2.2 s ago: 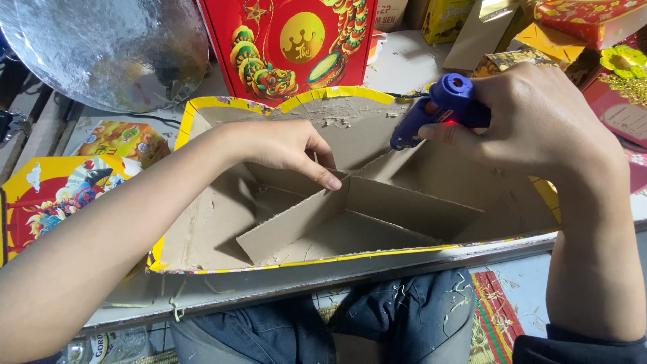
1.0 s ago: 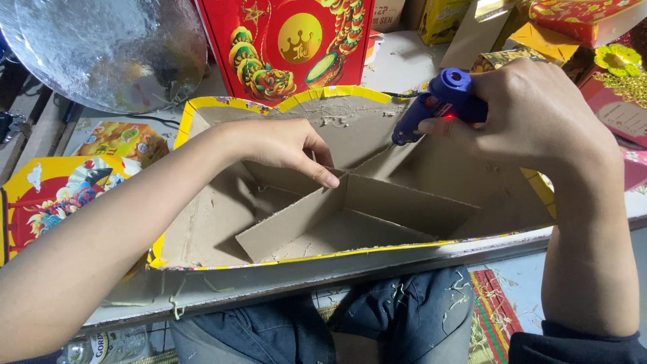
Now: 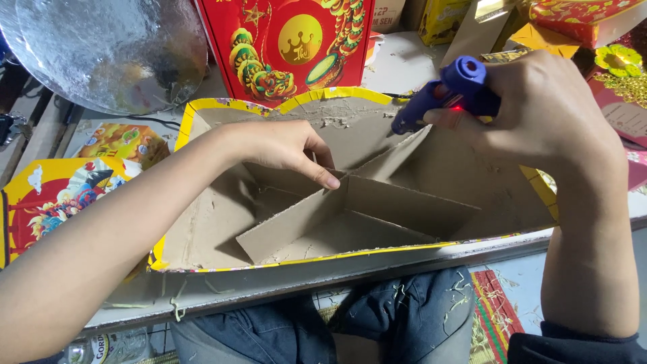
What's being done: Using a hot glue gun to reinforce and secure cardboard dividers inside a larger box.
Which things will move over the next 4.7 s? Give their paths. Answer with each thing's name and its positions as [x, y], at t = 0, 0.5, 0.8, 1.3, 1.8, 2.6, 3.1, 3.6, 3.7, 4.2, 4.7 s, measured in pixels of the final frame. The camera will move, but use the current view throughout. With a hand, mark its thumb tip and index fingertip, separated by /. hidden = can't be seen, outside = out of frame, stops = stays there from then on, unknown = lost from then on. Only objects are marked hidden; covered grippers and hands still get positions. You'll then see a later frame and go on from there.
blue hot glue gun: [451, 92] [443, 102] [441, 105] [440, 107] [445, 103] [469, 82] stops
right hand: [445, 116]/[477, 102] [441, 123]/[482, 115] [444, 126]/[478, 118] [441, 127]/[479, 119] [449, 128]/[473, 111] [462, 101]/[519, 104] [464, 94]/[525, 101] stops

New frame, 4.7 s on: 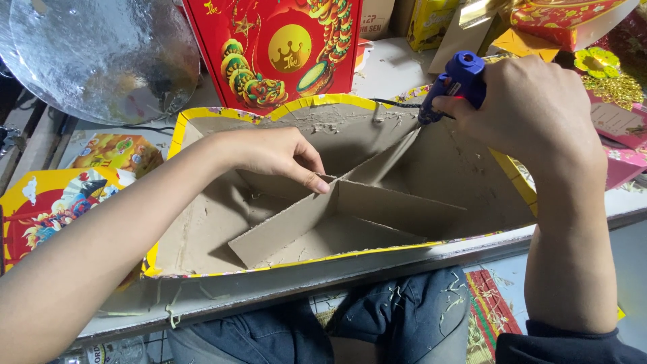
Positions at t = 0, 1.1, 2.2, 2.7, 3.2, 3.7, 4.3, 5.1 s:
blue hot glue gun: [456, 85] [456, 84] [454, 85] [453, 87] [454, 84] [465, 96] [473, 108] [473, 106]
right hand: [444, 101]/[508, 108] [445, 101]/[504, 107] [444, 102]/[502, 107] [444, 102]/[501, 107] [443, 102]/[498, 105] [455, 118]/[498, 123] [462, 125]/[492, 133] [461, 123]/[488, 124]

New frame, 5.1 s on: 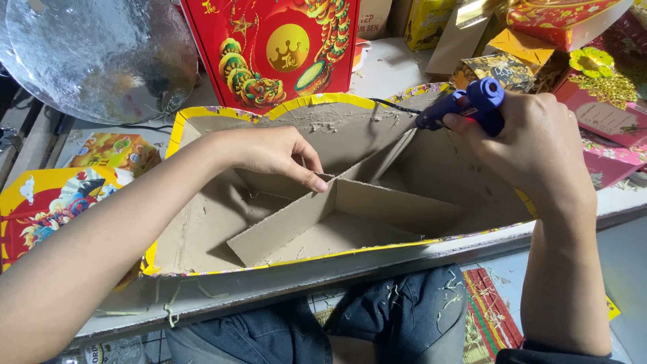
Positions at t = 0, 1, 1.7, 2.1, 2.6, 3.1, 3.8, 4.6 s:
blue hot glue gun: [469, 105] [466, 110] [464, 111] [463, 110] [461, 111] [461, 107] [449, 78] [447, 88]
left hand: [323, 190]/[313, 192] [322, 189]/[314, 192] [322, 189]/[313, 192] [322, 190]/[313, 191] [322, 189]/[312, 190] [322, 190]/[312, 191] [319, 193]/[348, 173] [321, 192]/[349, 172]
right hand: [458, 121]/[484, 123] [454, 122]/[491, 137] [453, 124]/[491, 136] [452, 125]/[489, 134] [452, 129]/[483, 134] [452, 123]/[477, 124] [455, 100]/[476, 93] [447, 110]/[474, 99]

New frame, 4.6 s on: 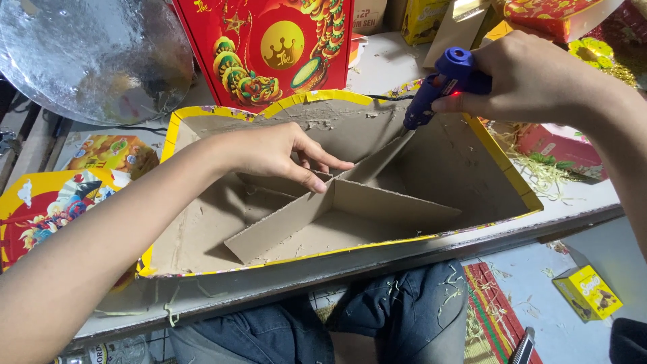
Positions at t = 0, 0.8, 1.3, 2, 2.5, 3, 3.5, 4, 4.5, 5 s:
blue hot glue gun: [445, 84] [443, 85] [444, 84] [440, 87] [439, 88] [438, 89] [437, 88] [434, 92] stops
right hand: [445, 107]/[472, 94] [444, 109]/[476, 98] [445, 108]/[468, 95] [439, 111]/[465, 102] [438, 112]/[459, 101] [438, 113]/[466, 103] [438, 113]/[463, 100] [434, 116]/[464, 102] [434, 114]/[460, 104] [432, 117]/[460, 106]

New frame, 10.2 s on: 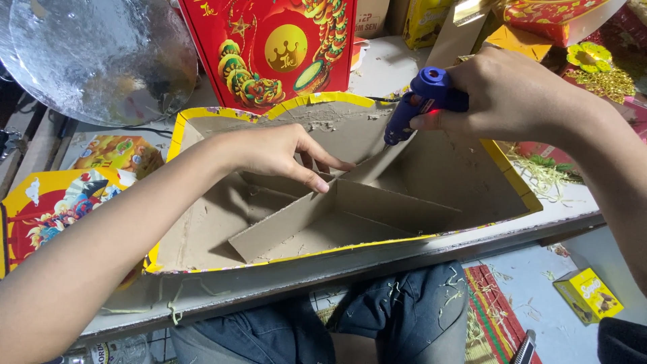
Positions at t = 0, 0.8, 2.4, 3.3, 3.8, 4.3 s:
blue hot glue gun: [425, 101] [422, 101] hidden [566, 83] [568, 87] [583, 102]
yellow-rimmed cardboard box with dividers: [337, 190] [337, 190] [333, 183] [326, 216] [323, 216] [326, 224]
left hand: [324, 192]/[348, 173] [322, 193]/[348, 172] [221, 138]/[218, 106] [171, 174]/[163, 175] [166, 183]/[163, 180] [163, 192]/[159, 188]

